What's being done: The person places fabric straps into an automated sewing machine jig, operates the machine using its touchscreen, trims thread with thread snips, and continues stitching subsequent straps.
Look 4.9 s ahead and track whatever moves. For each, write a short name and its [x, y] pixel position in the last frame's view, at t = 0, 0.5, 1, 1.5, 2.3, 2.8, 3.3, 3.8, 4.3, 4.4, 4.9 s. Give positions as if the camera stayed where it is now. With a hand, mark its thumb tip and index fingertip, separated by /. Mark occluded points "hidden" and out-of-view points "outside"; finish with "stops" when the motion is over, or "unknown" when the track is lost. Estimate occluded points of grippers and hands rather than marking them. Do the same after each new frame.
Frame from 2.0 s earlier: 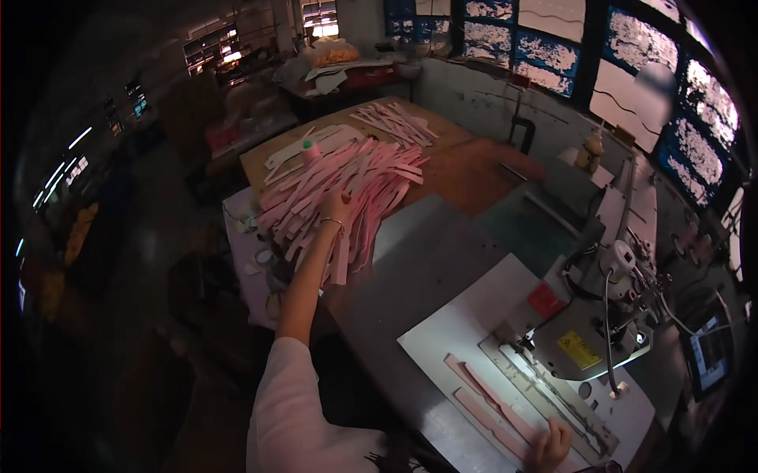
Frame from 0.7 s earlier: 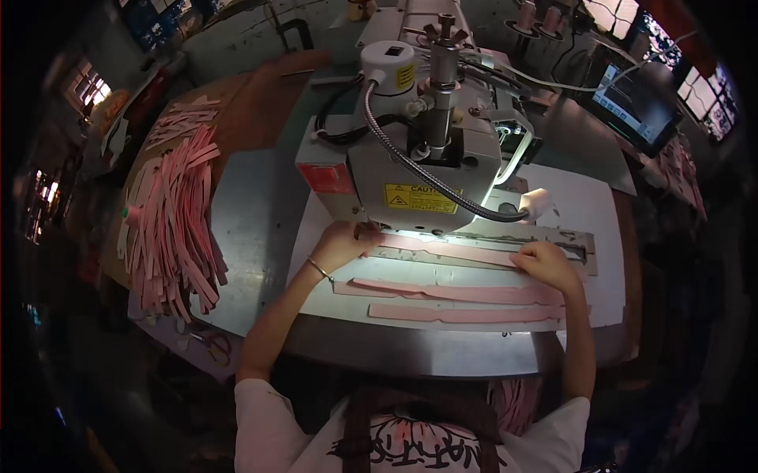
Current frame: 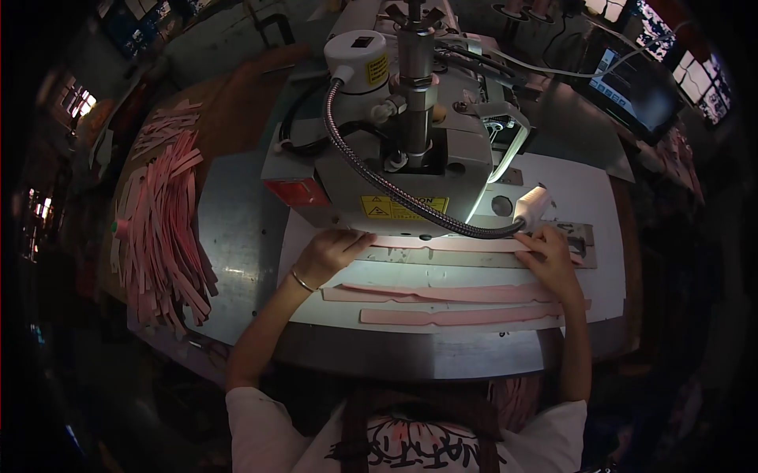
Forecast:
pink fabric strap: [456, 245] [457, 245] [456, 242] [489, 243] [496, 240] [475, 240] [477, 240] [452, 238] [432, 238] [414, 240] [385, 236]
left hand: [362, 238]/[372, 232] [362, 241]/[363, 226] [364, 260]/[376, 233] [382, 265]/[413, 241] [383, 266]/[420, 241] [387, 266]/[408, 239] [407, 275]/[416, 240] [389, 274]/[393, 236] [395, 270]/[397, 235] [381, 270]/[383, 237] [389, 270]/[394, 237]
right hand: [517, 255]/[515, 237] [524, 247]/[529, 246] [525, 241]/[533, 244] [520, 244]/[529, 243] [489, 266]/[499, 235] [462, 274]/[471, 245] [464, 276]/[470, 241] [488, 276]/[489, 244] [496, 268]/[497, 239] [484, 272]/[485, 244] [477, 269]/[479, 242]

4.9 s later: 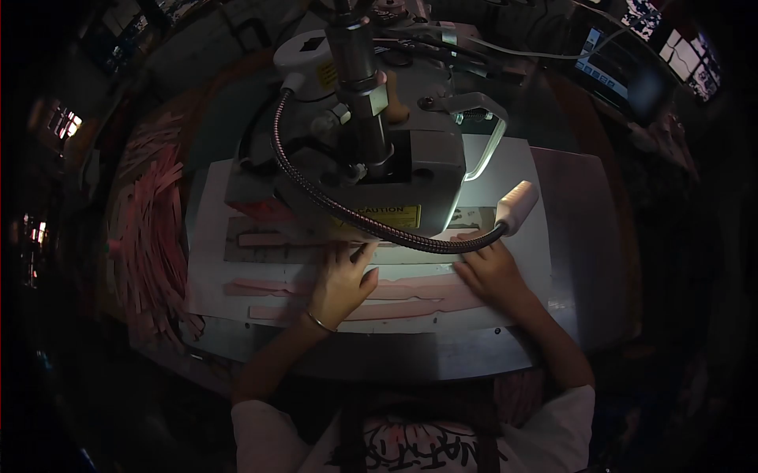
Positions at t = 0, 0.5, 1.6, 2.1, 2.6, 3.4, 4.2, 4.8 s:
pink fabric strap: [361, 240] [364, 235] [342, 233] [344, 234] [346, 235] [380, 241] [440, 230] [456, 227]
left hand: [369, 272]/[370, 240] [384, 263]/[386, 240] [371, 265]/[374, 233] [367, 263]/[366, 233] [365, 257]/[363, 238] [312, 255]/[309, 241] [349, 261]/[352, 237] [354, 266]/[361, 246]
right hand: [456, 267]/[456, 239] [453, 265]/[449, 236] [430, 222]/[427, 216] [423, 249]/[426, 237] [429, 249]/[434, 240] [475, 244]/[476, 227] [457, 254]/[455, 234] [486, 251]/[482, 231]

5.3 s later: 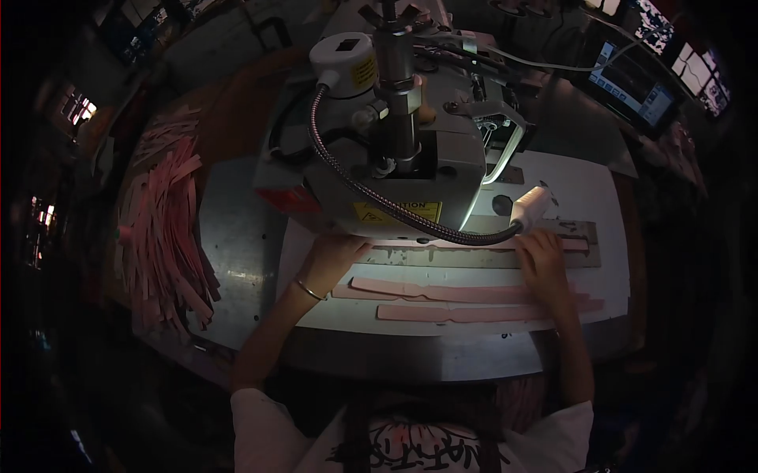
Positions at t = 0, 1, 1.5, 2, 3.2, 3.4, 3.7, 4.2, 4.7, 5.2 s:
pink fabric strap: [464, 245] [463, 245] [466, 247] [460, 250] [457, 283] [466, 283] [462, 278] [472, 282] stops
pink fabric strap: hidden hidden hidden hidden hidden hidden hidden hidden [171, 230] [340, 340]
left hand: [363, 244]/[368, 232] [353, 240]/[353, 220] [367, 242]/[357, 228] [372, 254]/[368, 263] [357, 269]/[348, 259] [389, 250]/[380, 229] [407, 244]/[391, 230] [201, 211]/[198, 212] [155, 252]/[153, 249] [330, 365]/[309, 347]
right hand: [520, 253]/[515, 236] [504, 245]/[498, 231] [489, 248]/[485, 239] [475, 244]/[478, 239] [512, 276]/[518, 270] [486, 284]/[486, 271] [488, 287]/[485, 278] [481, 297]/[475, 287] [469, 303]/[461, 294] [362, 376]/[345, 354]

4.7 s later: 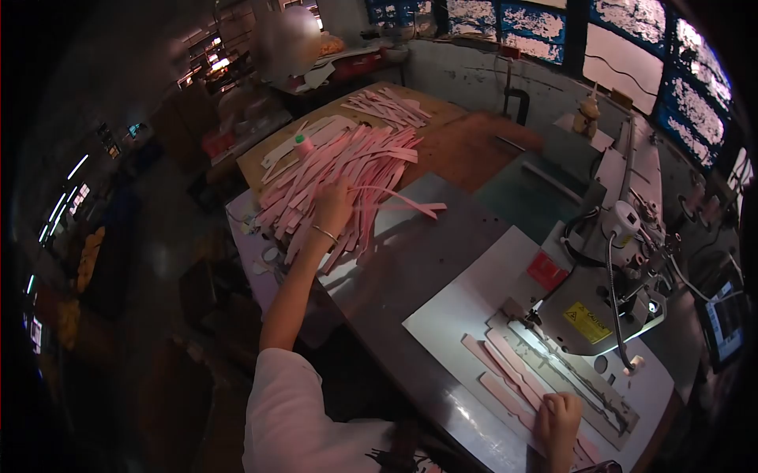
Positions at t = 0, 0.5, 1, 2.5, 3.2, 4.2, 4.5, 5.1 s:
pink fabric strap: [379, 189] [473, 372] [549, 369] [570, 387] [564, 380] [565, 377] [569, 378] [573, 381]
pink fabric strap: [385, 210] [396, 226] stops
left hand: [351, 190]/[350, 187] [465, 384]/[460, 362] [512, 333]/[516, 333] [512, 358]/[537, 347] [519, 348]/[533, 336] [521, 357]/[543, 343] [518, 358]/[539, 343] [526, 359]/[541, 347]
right hand: [544, 410]/[546, 401] [475, 406]/[480, 384] [590, 403]/[587, 399] [593, 421]/[609, 412] [560, 393]/[571, 376] [555, 387]/[565, 371] [559, 351]/[563, 343] [553, 359]/[556, 361]

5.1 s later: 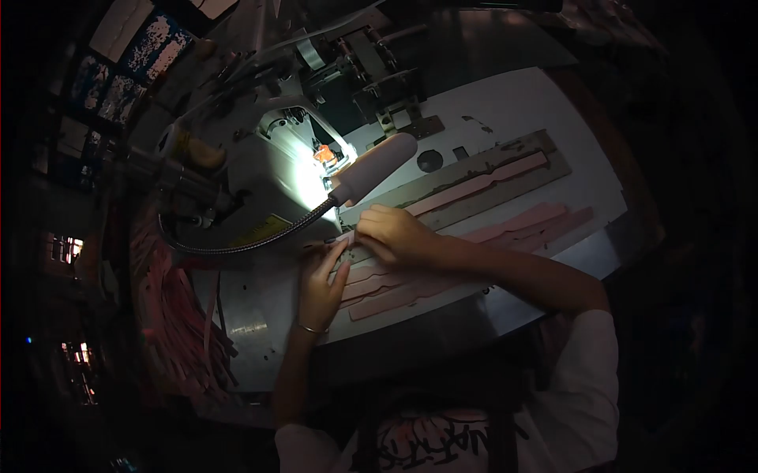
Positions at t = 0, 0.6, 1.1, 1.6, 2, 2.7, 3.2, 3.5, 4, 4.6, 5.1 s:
thread snips: hidden hidden hidden hidden hidden hidden hidden hidden hidden [360, 1] [327, 14]
left hand: [352, 264]/[349, 241] [379, 276]/[377, 269] [374, 192]/[371, 187] [342, 211]/[337, 202] [362, 261]/[357, 257] [307, 297]/[308, 280] [326, 302]/[325, 302] [322, 311]/[319, 306] [344, 331]/[343, 331] [339, 318]/[341, 327] [344, 298]/[343, 295]
right hand: [362, 238]/[366, 236] [381, 214]/[368, 225] [366, 207]/[365, 216] [340, 232]/[332, 237] [400, 258]/[395, 258] [530, 29]/outside [526, 28]/outside [530, 30]/outside [531, 29]/outside [370, 17]/outside [352, 25]/[355, 19]

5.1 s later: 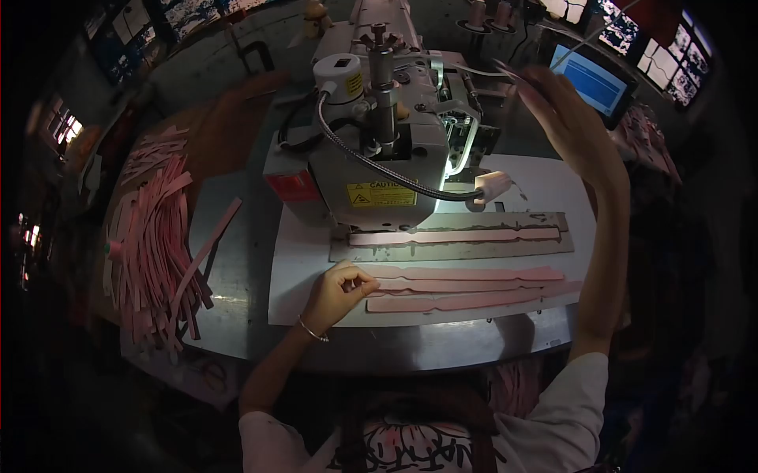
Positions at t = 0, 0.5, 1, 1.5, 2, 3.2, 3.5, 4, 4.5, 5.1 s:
thread snips: [512, 73] [439, 230] [423, 228] [423, 229] [428, 227] [420, 225] [432, 259] [412, 327] [445, 279] [421, 275]
left hand: [374, 287]/[372, 285] [398, 319]/[401, 312] [389, 320]/[391, 312] [386, 318]/[389, 311] [385, 316]/[388, 310] [392, 320]/[395, 313] [390, 322]/[391, 313] [395, 326]/[399, 320] [397, 304]/[402, 302] [396, 291]/[395, 279]
right hand: [528, 94]/[520, 86] [421, 243]/[413, 238] [402, 230]/[402, 232] [402, 231]/[404, 237] [410, 229]/[411, 235] [403, 230]/[406, 238] [423, 267]/[423, 276] [415, 330]/[415, 336] [435, 284]/[437, 272] [405, 283]/[412, 278]

